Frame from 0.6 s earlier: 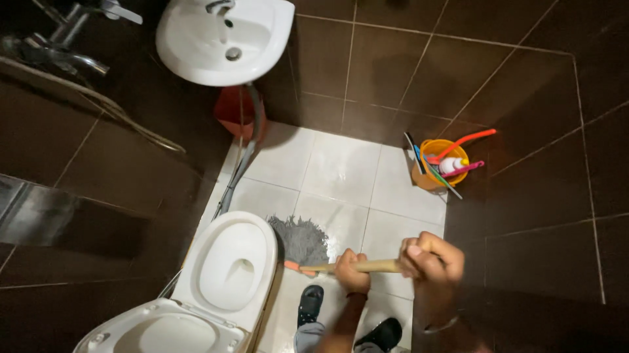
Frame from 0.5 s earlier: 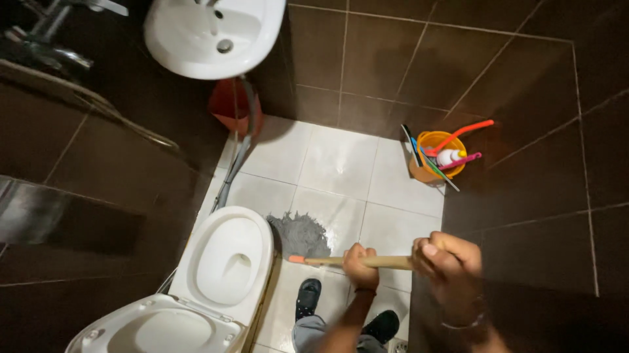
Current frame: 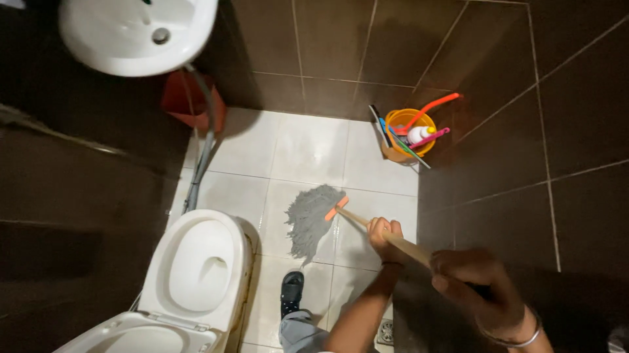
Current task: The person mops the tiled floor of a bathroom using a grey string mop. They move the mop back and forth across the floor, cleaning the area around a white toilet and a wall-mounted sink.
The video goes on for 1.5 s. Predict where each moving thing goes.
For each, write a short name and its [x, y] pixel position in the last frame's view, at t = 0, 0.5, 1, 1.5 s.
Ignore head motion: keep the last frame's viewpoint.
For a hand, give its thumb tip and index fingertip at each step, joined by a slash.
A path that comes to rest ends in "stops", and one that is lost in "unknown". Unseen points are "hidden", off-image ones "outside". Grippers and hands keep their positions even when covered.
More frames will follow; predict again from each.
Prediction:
grey string mop with wooden handle: [337, 209] [390, 195] [373, 215] [307, 214]
left hand: [391, 223]/[391, 234] [443, 236]/[430, 243] [424, 280]/[419, 277] [378, 287]/[373, 280]
right hand: [437, 286]/[454, 300] [464, 301]/[469, 311] [506, 316]/[494, 322] [507, 349]/[466, 352]

